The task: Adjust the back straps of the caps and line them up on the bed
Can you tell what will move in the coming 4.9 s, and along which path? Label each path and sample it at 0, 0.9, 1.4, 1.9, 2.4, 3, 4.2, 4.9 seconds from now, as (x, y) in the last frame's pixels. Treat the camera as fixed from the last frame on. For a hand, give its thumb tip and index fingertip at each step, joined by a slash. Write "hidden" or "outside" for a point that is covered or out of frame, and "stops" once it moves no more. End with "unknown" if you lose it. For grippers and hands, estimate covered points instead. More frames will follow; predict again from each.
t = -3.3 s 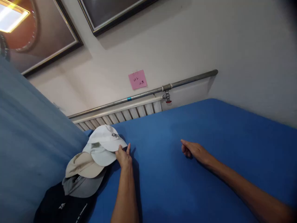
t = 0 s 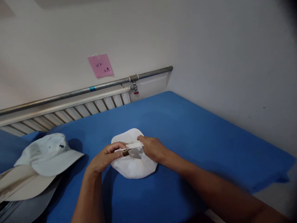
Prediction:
left hand: (125, 151)/(126, 151) (124, 148)/(125, 147) (126, 148)/(125, 147) (126, 149)/(126, 148) (127, 147)/(125, 144) (127, 146)/(127, 143) stops
right hand: (144, 145)/(138, 144) (136, 141)/(136, 144) (135, 147)/(136, 151) (136, 148)/(135, 151) (135, 147)/(136, 151) stops

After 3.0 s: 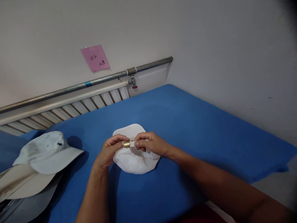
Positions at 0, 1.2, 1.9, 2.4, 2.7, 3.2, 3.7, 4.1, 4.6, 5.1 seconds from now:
left hand: (126, 142)/(126, 139) (127, 141)/(125, 139) (128, 140)/(126, 139) (128, 147)/(126, 142) (128, 146)/(127, 141) (129, 147)/(128, 143) (131, 149)/(128, 143) (132, 149)/(130, 143) (126, 155)/(131, 142) (132, 150)/(133, 142)
right hand: (135, 143)/(135, 146) (134, 142)/(136, 146) (134, 142)/(134, 145) (134, 144)/(135, 148) (134, 143)/(134, 145) (137, 147)/(136, 142) (137, 147)/(137, 142) (136, 146)/(136, 143) (134, 149)/(135, 149) (134, 151)/(138, 154)

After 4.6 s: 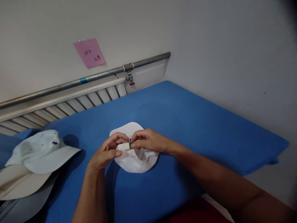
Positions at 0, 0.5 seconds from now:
left hand: (122, 152)/(128, 139) (129, 147)/(130, 139)

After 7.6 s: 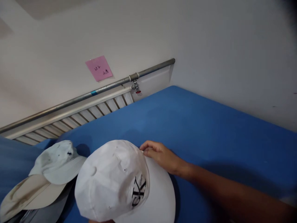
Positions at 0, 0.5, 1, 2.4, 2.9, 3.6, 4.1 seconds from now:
white CK logo cap: (123, 184) (128, 178) (134, 150) (140, 153) (136, 149) (122, 140) (123, 136)
right hand: (144, 151)/(140, 153) (146, 149)/(143, 148) (153, 137)/(151, 134) (157, 127)/(152, 126) (153, 126)/(147, 131) (141, 145)/(143, 143) (145, 142)/(144, 138)

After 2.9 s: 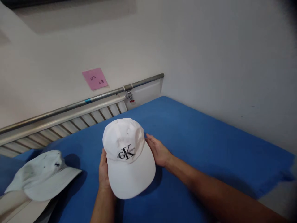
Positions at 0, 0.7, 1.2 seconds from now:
white CK logo cap: (128, 156) (114, 148) (116, 143)
left hand: (108, 148)/(119, 142) (95, 149)/(101, 141) (95, 150)/(105, 141)
right hand: (144, 133)/(139, 138) (133, 152)/(134, 150) (137, 148)/(136, 145)

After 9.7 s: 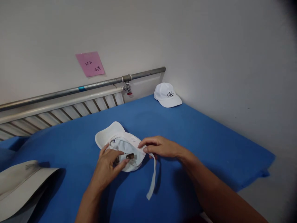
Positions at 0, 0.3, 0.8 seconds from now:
pale blue cap: (123, 147) (119, 151) (99, 162)
left hand: (128, 160)/(127, 154) (124, 159)/(125, 157) (114, 156)/(115, 153)
right hand: (144, 150)/(137, 148) (150, 160)/(137, 163) (122, 193)/(116, 201)

